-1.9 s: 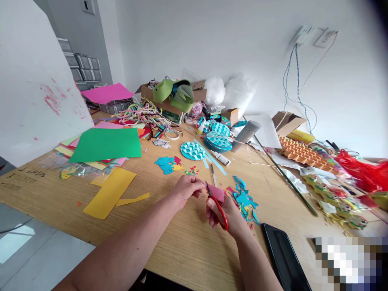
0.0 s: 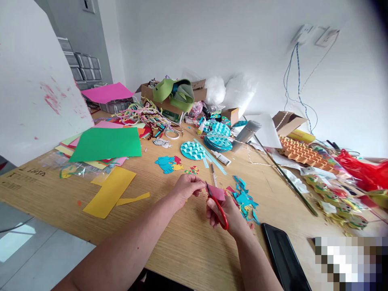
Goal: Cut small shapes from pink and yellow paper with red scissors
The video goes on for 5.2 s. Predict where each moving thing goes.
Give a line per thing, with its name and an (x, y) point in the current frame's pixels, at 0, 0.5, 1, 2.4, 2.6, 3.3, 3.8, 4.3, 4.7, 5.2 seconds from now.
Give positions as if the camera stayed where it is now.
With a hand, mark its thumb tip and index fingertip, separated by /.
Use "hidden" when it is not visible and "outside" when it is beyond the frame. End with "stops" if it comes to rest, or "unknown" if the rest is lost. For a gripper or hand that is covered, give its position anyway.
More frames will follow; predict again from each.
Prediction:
red-handled scissors: (217, 205) (217, 205) (217, 205) (226, 197) (226, 197) (223, 196) (222, 196) (227, 197) (227, 195) (222, 197)
pink paper piece: (217, 192) (217, 192) (200, 203) stops
left hand: (207, 185)/(204, 186) (207, 184)/(204, 186) (206, 183)/(203, 185) (179, 207)/(186, 201) (179, 210)/(187, 205) (178, 280)/(186, 278) (179, 275)/(181, 290) (217, 195)/(213, 197) (217, 192)/(211, 192) (210, 194)/(208, 195)
right hand: (203, 202)/(209, 211) (203, 203)/(209, 209) (202, 201)/(210, 211) (212, 194)/(219, 205) (212, 194)/(219, 206) (209, 195)/(214, 206) (209, 195)/(214, 205) (212, 194)/(212, 195) (212, 192)/(214, 194) (207, 196)/(212, 197)

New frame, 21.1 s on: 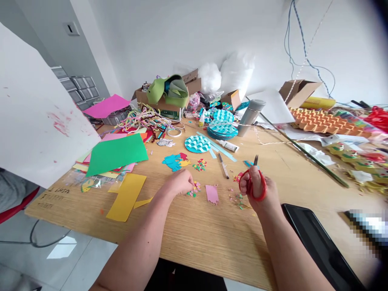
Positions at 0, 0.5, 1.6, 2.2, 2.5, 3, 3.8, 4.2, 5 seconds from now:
red-handled scissors: (254, 179) (259, 179) (268, 178) (266, 179) (265, 179) (265, 179) (257, 178) (243, 182) (240, 192)
pink paper piece: (212, 193) (212, 193) (212, 193) (212, 193) (212, 193) (212, 193) (220, 192) (221, 184) (221, 200)
left hand: (191, 190)/(193, 192) (191, 188)/(193, 190) (188, 184)/(195, 186) (188, 186)/(192, 186) (186, 186)/(193, 188) (196, 186)/(195, 185) (221, 185)/(220, 187) (217, 178)/(215, 179) (172, 167)/(172, 161)
right hand: (252, 165)/(246, 179) (255, 165)/(248, 178) (262, 166)/(254, 179) (258, 167)/(252, 179) (258, 167)/(252, 179) (257, 167)/(251, 179) (246, 169)/(242, 180) (226, 185)/(230, 184) unknown

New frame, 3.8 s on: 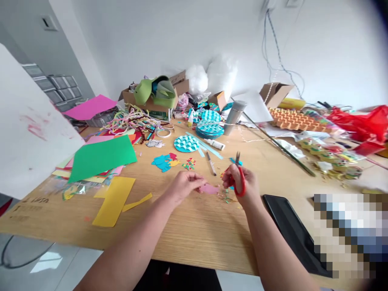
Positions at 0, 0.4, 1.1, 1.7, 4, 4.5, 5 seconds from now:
red-handled scissors: (239, 173) (227, 177) (225, 187) (222, 195) hidden (230, 186) (212, 180)
pink paper piece: (208, 188) (208, 181) (209, 195) (209, 208) (214, 211) stops
narrow yellow paper strip: (138, 203) (138, 203) (138, 203) (138, 203) (147, 200) (148, 202) hidden
left hand: (208, 182)/(207, 183) (204, 175)/(202, 177) (160, 167)/(160, 161) (207, 208)/(209, 212) (141, 199)/(143, 203) (148, 199)/(148, 201) (179, 178)/(181, 180)
right hand: (229, 165)/(227, 176) (212, 182)/(216, 180) unknown

